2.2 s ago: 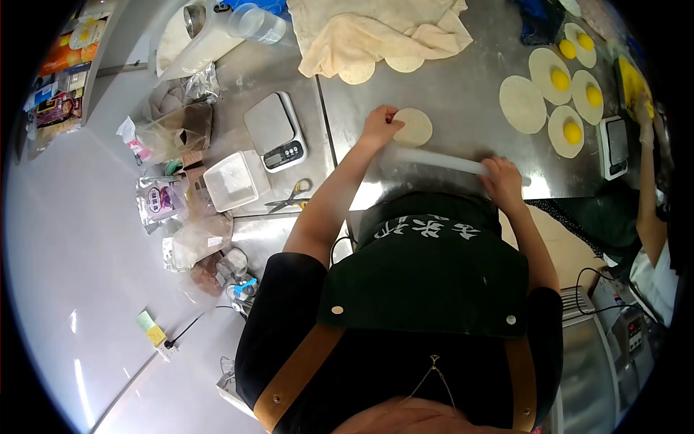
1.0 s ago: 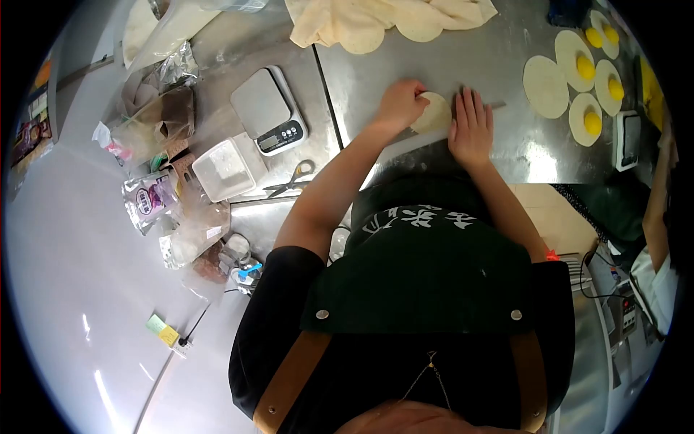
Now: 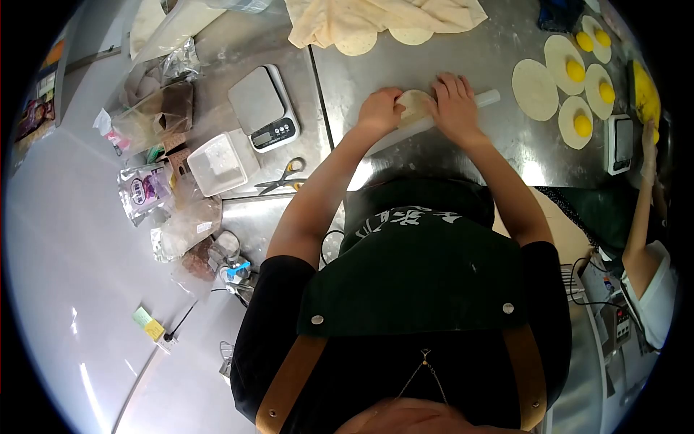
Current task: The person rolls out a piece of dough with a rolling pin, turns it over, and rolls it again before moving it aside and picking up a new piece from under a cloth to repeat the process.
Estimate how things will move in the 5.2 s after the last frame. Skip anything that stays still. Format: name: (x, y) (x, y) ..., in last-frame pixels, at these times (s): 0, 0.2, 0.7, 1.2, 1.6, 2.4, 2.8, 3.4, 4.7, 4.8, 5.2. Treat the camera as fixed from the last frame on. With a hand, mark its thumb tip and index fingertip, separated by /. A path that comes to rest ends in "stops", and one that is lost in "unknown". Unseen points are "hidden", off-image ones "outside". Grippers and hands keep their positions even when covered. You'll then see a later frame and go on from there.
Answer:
white rolling pin: (434, 122) (434, 128) (433, 117) (441, 137) (430, 123) (436, 135) (439, 129) (435, 118) (431, 130) (429, 127) (429, 119)
right hand: (430, 102)/(433, 85) (436, 105)/(442, 84) (429, 91)/(439, 68) (454, 140)/(451, 126) (423, 102)/(431, 84) (434, 139)/(437, 115) (447, 135)/(445, 118) (438, 103)/(443, 82) (433, 109)/(443, 90) (433, 101)/(443, 79) (424, 91)/(440, 65)

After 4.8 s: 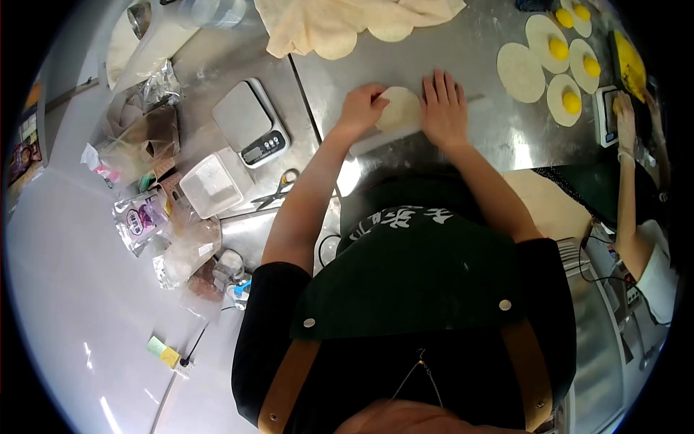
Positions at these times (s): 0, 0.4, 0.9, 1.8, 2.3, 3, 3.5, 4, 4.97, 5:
round flat dough wrapper: (398, 111) (398, 109) (402, 112) (397, 110) (409, 122) (401, 113) (401, 114) (399, 117) (411, 121) (411, 119)
white rolling pin: (420, 124) (419, 115) (431, 143) (421, 127) (432, 148) (421, 130) (422, 121) (434, 136) (432, 152) (433, 151)
left hand: (386, 99)/(384, 91) (391, 95)/(390, 89) (387, 110)/(386, 101) (393, 99)/(391, 91) (397, 114)/(396, 107) (390, 102)/(389, 95) (396, 104)/(394, 96) (384, 114)/(381, 106) (401, 114)/(394, 107) (400, 112)/(393, 106)
right hand: (421, 96)/(429, 73) (411, 88)/(425, 59) (452, 146)/(449, 131) (423, 105)/(430, 81) (449, 150)/(447, 134) (426, 107)/(430, 84) (413, 92)/(423, 67) (447, 138)/(446, 126) (448, 153)/(446, 139) (451, 154)/(450, 142)

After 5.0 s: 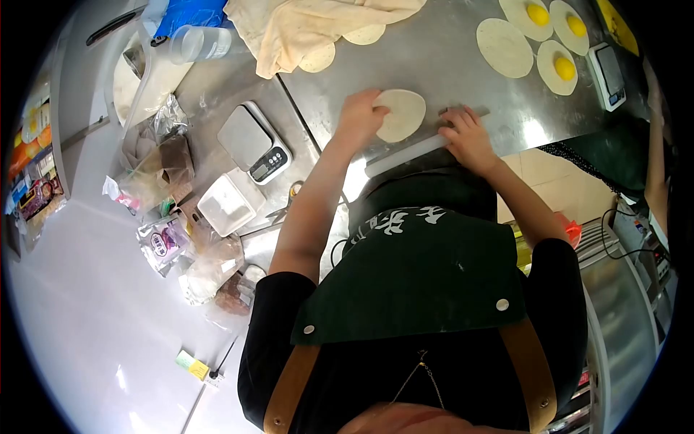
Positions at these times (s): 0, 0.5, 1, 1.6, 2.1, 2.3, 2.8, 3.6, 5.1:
white rolling pin: (428, 144) (416, 127) (426, 141) (417, 133) (429, 148) (426, 138) (407, 122) (416, 126) (405, 123)
left hand: (386, 111)/(379, 105) (378, 100)/(378, 92) (390, 110)/(391, 96) (381, 107)/(382, 97) (389, 117)/(386, 107) (376, 120)/(376, 109) (380, 107)/(381, 95) (373, 115)/(376, 104) (380, 103)/(382, 95)
right hand: (448, 144)/(443, 132) (424, 107)/(425, 84) (442, 142)/(439, 125) (420, 105)/(422, 81) (444, 148)/(440, 130) (441, 140)/(440, 125) (414, 100)/(419, 76) (429, 120)/(430, 104) (406, 94)/(410, 66)

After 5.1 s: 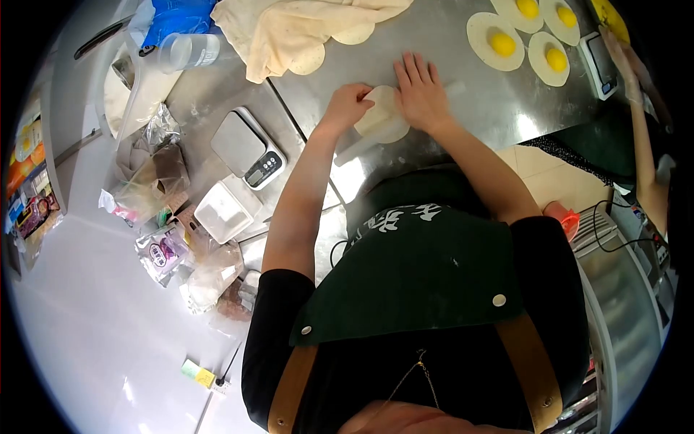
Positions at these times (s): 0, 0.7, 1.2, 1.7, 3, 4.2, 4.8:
white rolling pin: (398, 122) (414, 132) (399, 119) (430, 143) (417, 131) (412, 131) (401, 125)
left hand: (372, 103)/(373, 95) (362, 119)/(366, 108) (372, 110)/(373, 101) (376, 114)/(377, 100) (359, 117)/(359, 106) (372, 109)/(369, 102) (361, 113)/(363, 101)
right hand: (398, 93)/(401, 65) (437, 133)/(433, 116) (398, 93)/(401, 66) (446, 144)/(442, 130) (438, 132)/(431, 115) (425, 132)/(420, 112) (400, 102)/(404, 84)

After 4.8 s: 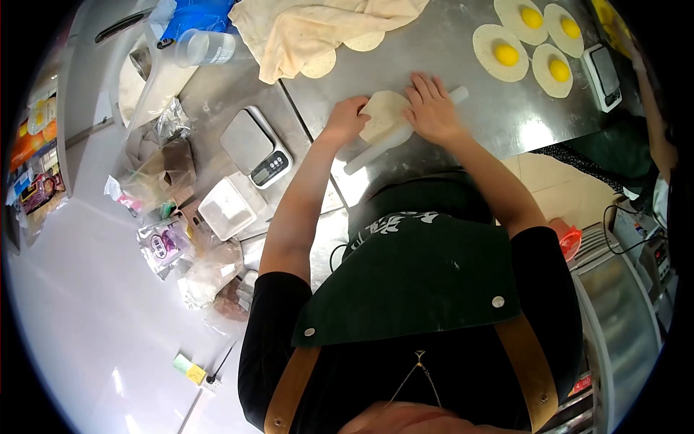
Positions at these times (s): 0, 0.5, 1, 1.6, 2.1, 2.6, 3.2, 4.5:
white rolling pin: (407, 130) (408, 135) (416, 132) (400, 121) (422, 141) (410, 134) (429, 153) (428, 150)
left hand: (368, 117)/(371, 106) (374, 110)/(370, 104) (363, 121)/(364, 109) (372, 101)/(371, 95) (364, 118)/(363, 109) (368, 108)/(371, 100) (384, 120)/(382, 114) (378, 120)/(373, 109)
right hand: (406, 108)/(411, 90) (412, 120)/(412, 93) (433, 133)/(428, 116) (400, 89)/(404, 65) (445, 141)/(442, 127) (421, 112)/(421, 89) (453, 152)/(449, 136) (450, 149)/(450, 135)

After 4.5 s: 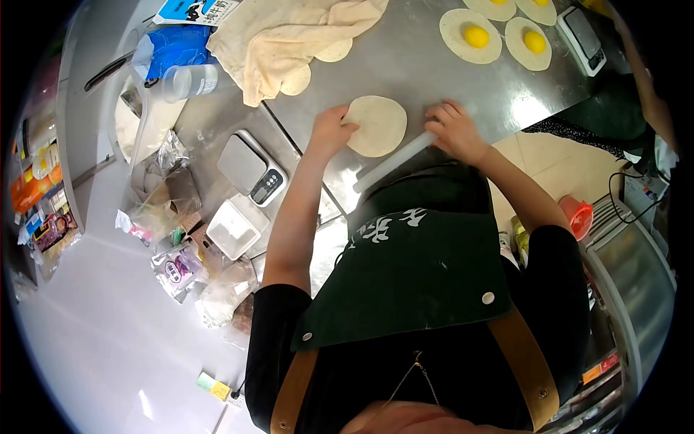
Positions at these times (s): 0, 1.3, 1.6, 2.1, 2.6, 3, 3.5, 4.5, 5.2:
round flat dough wrapper: (375, 126) (373, 124) (368, 122) (367, 122) (372, 123) (372, 123) (373, 123) (372, 120) (392, 123)
white rolling pin: (412, 148) (414, 146) (389, 135) (384, 130) (406, 143) (396, 136) (403, 144) (385, 120) (429, 158)
left hand: (357, 126)/(352, 116) (352, 127)/(351, 117) (346, 129)/(346, 114) (356, 115)/(354, 109) (352, 129)/(348, 123) (351, 119)/(352, 113) (363, 119)/(358, 109) (349, 109)/(352, 103) (388, 121)/(381, 117)
right hand: (434, 143)/(432, 129) (437, 141)/(432, 130) (397, 123)/(394, 106) (381, 103)/(379, 74) (430, 141)/(424, 126) (401, 114)/(401, 93) (417, 139)/(412, 117) (381, 90)/(379, 65) (451, 158)/(451, 146)

